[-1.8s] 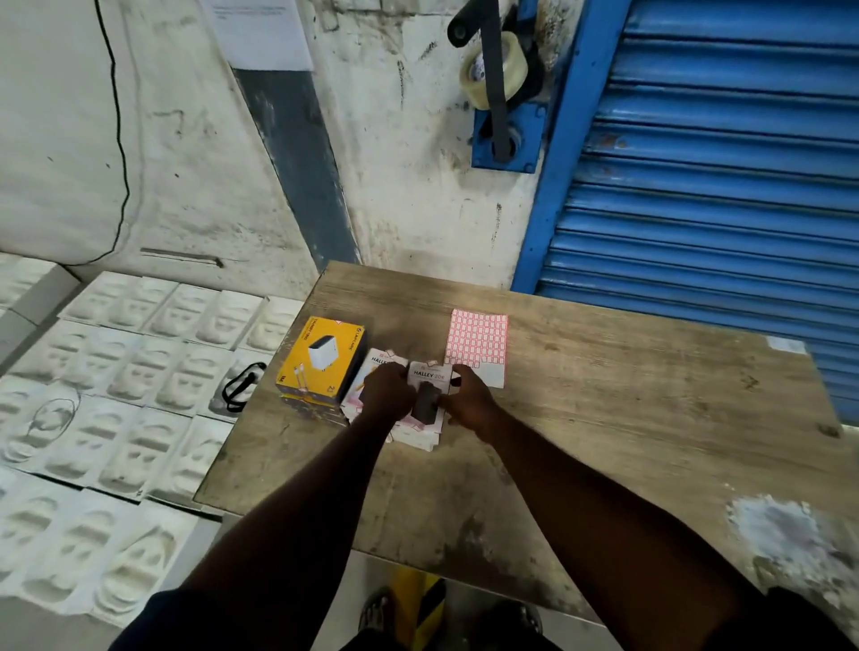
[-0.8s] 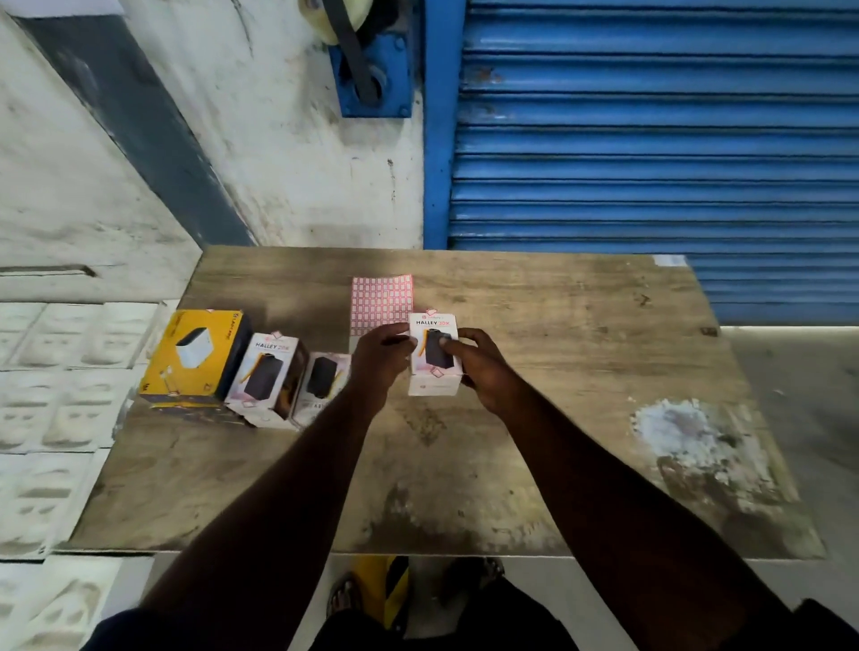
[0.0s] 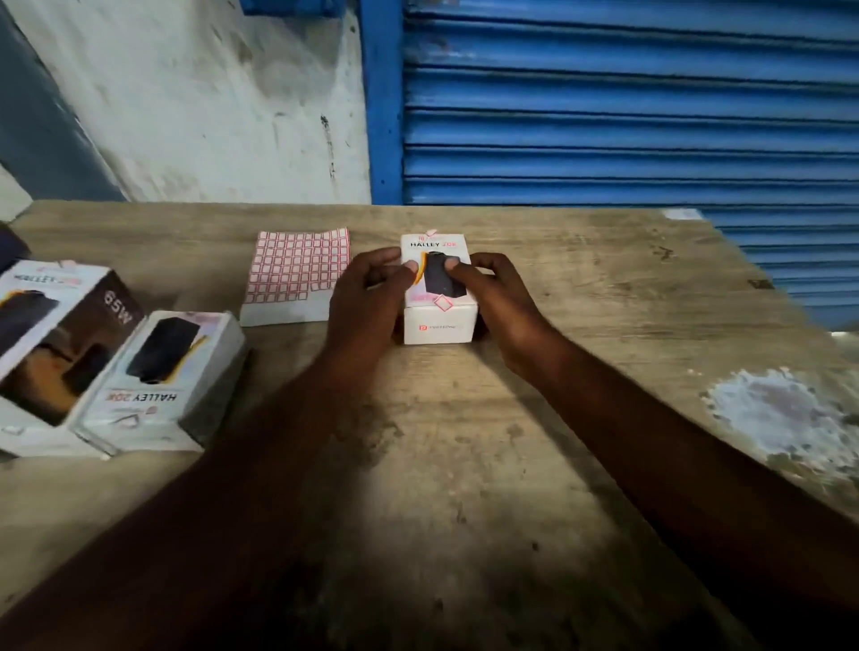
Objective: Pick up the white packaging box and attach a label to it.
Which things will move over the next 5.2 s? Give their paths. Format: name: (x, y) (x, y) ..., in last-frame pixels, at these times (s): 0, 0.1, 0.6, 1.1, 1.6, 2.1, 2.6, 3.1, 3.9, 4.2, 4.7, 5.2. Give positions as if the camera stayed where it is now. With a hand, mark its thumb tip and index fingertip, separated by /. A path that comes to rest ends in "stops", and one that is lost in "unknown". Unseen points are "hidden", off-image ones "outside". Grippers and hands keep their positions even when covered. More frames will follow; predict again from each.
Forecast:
white Halley 20K box: (438, 287) (441, 293) (466, 319) (450, 336) (443, 332) (437, 330) (440, 332) (436, 325) (433, 314) stops
small red-bordered label: (443, 303) (446, 307) (473, 326) (459, 334) (452, 329) (449, 328) (452, 331) (450, 326) (458, 309) (454, 313) (446, 329) (445, 327)
small red-bordered label: (432, 232) (434, 237) (458, 259) hidden hidden hidden (429, 278) (423, 273) (411, 266) (409, 267) hidden hidden
left hand: (417, 260)/(408, 251) (423, 266)/(412, 257) (443, 297)/(442, 304) (427, 295)/(439, 301) (421, 296)/(430, 303) (415, 292)/(422, 298) (421, 294)/(420, 297) (419, 294)/(421, 298) (410, 288)/(417, 293) stops
right hand: (451, 258)/(462, 261) (455, 265)/(464, 266) (487, 278)/(493, 294) (466, 318)/(462, 311) (446, 345)/(446, 315) (449, 345)/(450, 321) (451, 333)/(454, 328) (455, 328)/(451, 327) (463, 308)/(459, 303) (458, 313)/(455, 303) (445, 328)/(441, 326) (444, 332)/(441, 321)

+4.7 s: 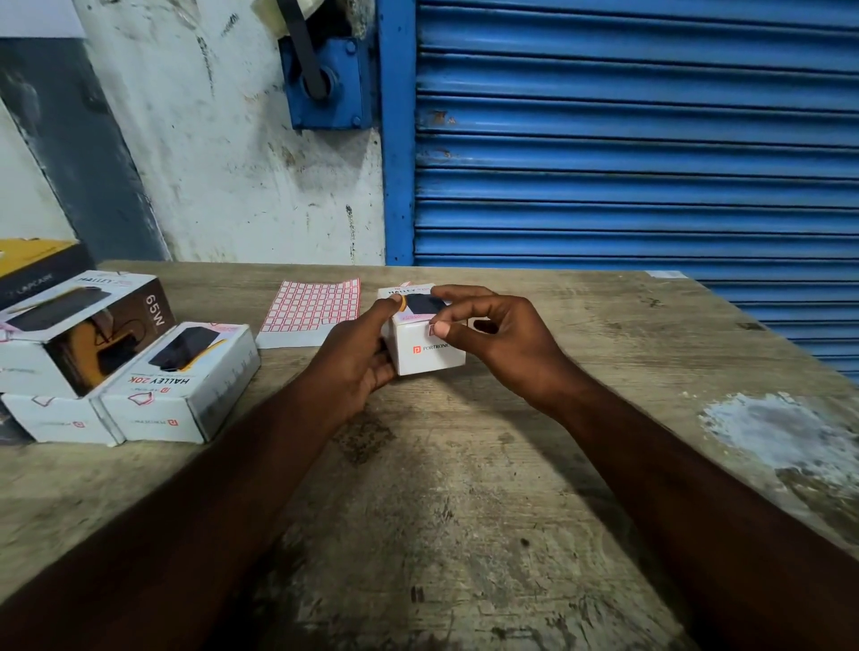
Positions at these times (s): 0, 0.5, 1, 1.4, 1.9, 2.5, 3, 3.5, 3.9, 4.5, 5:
left hand: (404, 301)/(409, 312) (406, 304)/(412, 315) (407, 305)/(411, 316) (403, 304)/(407, 315) (408, 305)/(411, 315) (409, 306)/(413, 314) (414, 310)/(427, 310) (413, 317)/(427, 312) (423, 318)/(420, 307) (424, 313)/(416, 309) (422, 306)/(408, 306)

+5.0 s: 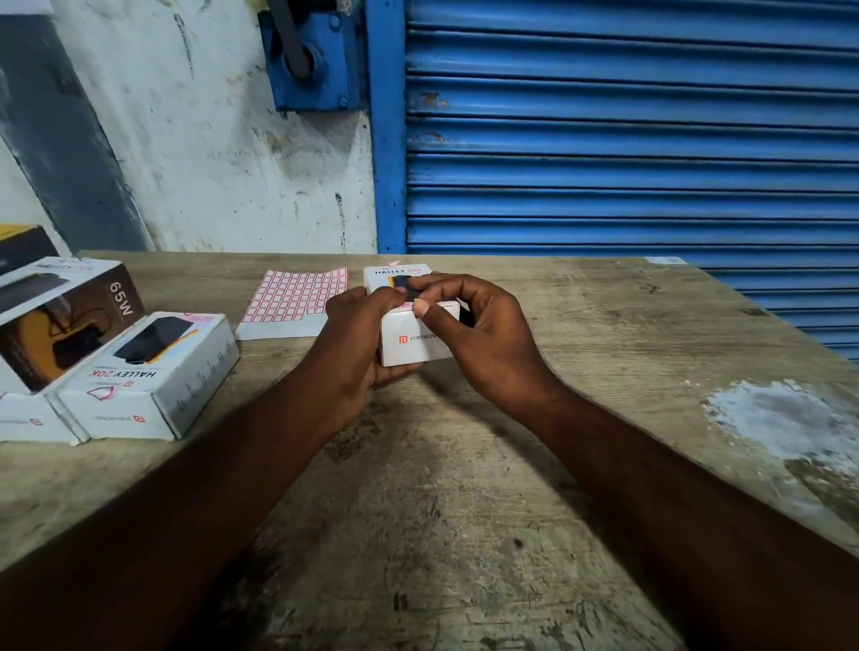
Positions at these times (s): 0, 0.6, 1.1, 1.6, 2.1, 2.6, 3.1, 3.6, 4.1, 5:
white Halley 20K box: (412, 317) (411, 317) (412, 318) (413, 316) (416, 310) (427, 296) (429, 296) (427, 295) (429, 279) (431, 276)
small red-bordered label: (419, 302) (416, 304) (415, 311) (416, 307) (416, 296) (428, 288) (428, 291) (428, 294) (430, 312) (434, 317)
small red-bordered label: (396, 263) (396, 263) (399, 264) (397, 264) (405, 255) (414, 246) (414, 244) (415, 243) (428, 215) (427, 210)
left hand: (408, 291)/(395, 293) (396, 293)/(402, 293) (398, 295)/(397, 291) (394, 290)/(402, 288) (389, 270)/(411, 285) (425, 288)/(415, 277) (404, 288)/(412, 289) (419, 292)/(417, 271) (418, 288)/(396, 256) (406, 298)/(391, 261)
right hand: (420, 307)/(421, 309) (414, 318)/(423, 288) (412, 323)/(415, 305) (421, 312)/(416, 293) (430, 309)/(426, 276) (444, 301)/(432, 267) (436, 295)/(435, 270) (443, 296)/(434, 263) (443, 310)/(432, 274) (447, 307)/(430, 265)

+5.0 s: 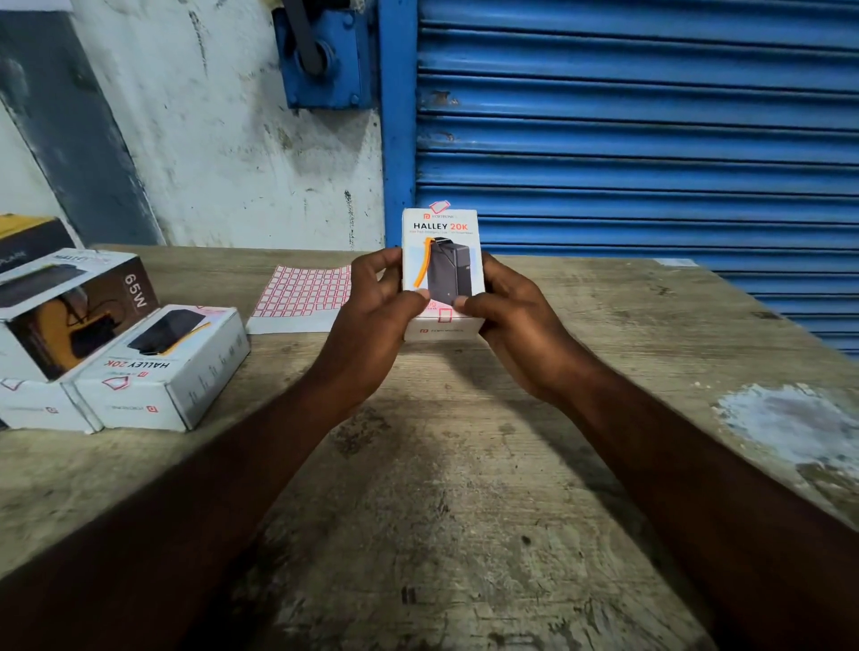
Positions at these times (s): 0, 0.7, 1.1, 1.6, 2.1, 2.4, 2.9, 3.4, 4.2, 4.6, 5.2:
white Halley 20K box: (442, 273) (441, 264) (443, 263) (441, 290) (441, 315) (440, 320) (440, 313) (444, 320) (442, 323) stops
small red-bordered label: (444, 314) hidden hidden (450, 350) (440, 375) (439, 381) (437, 372) (440, 382) (437, 384) (435, 384) (428, 385)
small red-bordered label: (439, 207) (439, 205) (442, 204) (432, 223) (443, 251) (441, 258) (445, 258) (453, 262) (452, 269) (453, 271) (456, 276)
left hand: (416, 294)/(402, 257) (439, 306)/(404, 260) (412, 292)/(404, 256) (419, 277)/(398, 274) (426, 290)/(407, 243) (422, 283)/(405, 246) (423, 273)/(419, 248) (430, 275)/(425, 253) stops
right hand: (458, 304)/(441, 262) (468, 288)/(442, 256) (444, 305)/(445, 263) (444, 302)/(464, 259) (458, 298)/(458, 251) (456, 293)/(457, 252) (458, 289)/(460, 245) (456, 274)/(459, 252) (456, 271)/(460, 265) (459, 274)/(459, 269) (462, 270)/(461, 277)

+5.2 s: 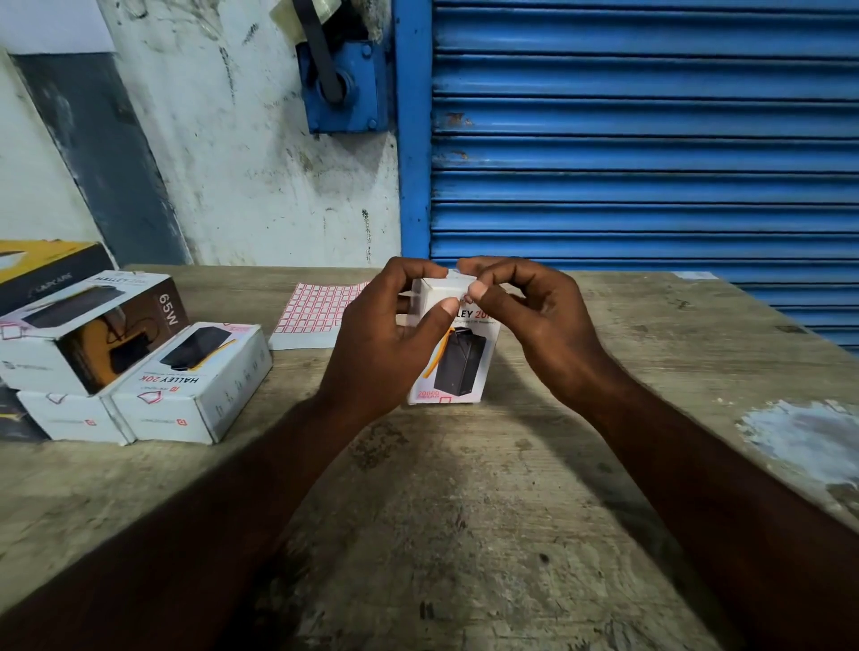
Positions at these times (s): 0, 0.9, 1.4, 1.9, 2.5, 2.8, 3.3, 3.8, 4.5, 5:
small red-bordered label: (444, 400) (443, 406) (443, 406) (452, 405) (461, 407) stops
right hand: (477, 288)/(477, 294) (479, 302)/(472, 284) (476, 300)/(471, 282) (473, 300)/(473, 272) (474, 285)/(475, 287) stops

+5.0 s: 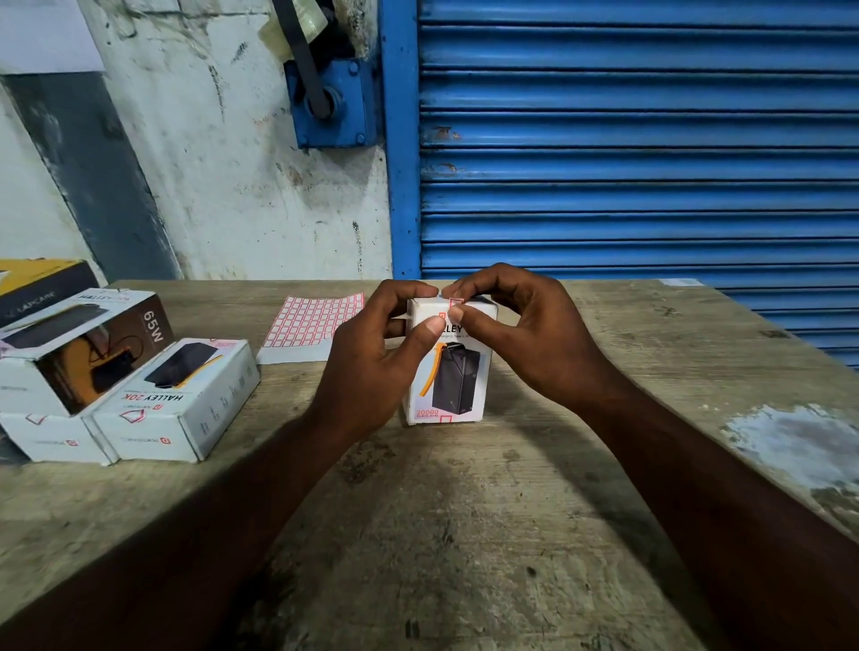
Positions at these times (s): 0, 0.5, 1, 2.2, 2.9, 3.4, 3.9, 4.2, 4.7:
white Halley 20K box: (448, 361) (448, 361) (449, 361) (450, 360) (455, 345) (455, 327) (456, 331) stops
small red-bordered label: (455, 306) (450, 302) (455, 303) (454, 300) (459, 299) (459, 309) (458, 318) (458, 323) (447, 335)
left hand: (434, 316)/(431, 295) (432, 316)/(427, 293) (435, 319)/(432, 295) (434, 315)/(429, 294) (435, 314)/(433, 285) (443, 330)/(423, 257) (438, 333)/(412, 252) (438, 325)/(424, 257) (435, 312)/(413, 274)
right hand: (457, 311)/(456, 300) (448, 333)/(454, 299) (455, 308)/(455, 293) (450, 309)/(454, 298) (447, 306)/(463, 273) (458, 329)/(446, 291) (450, 313)/(439, 293) (467, 296)/(465, 300) (468, 300)/(454, 291)

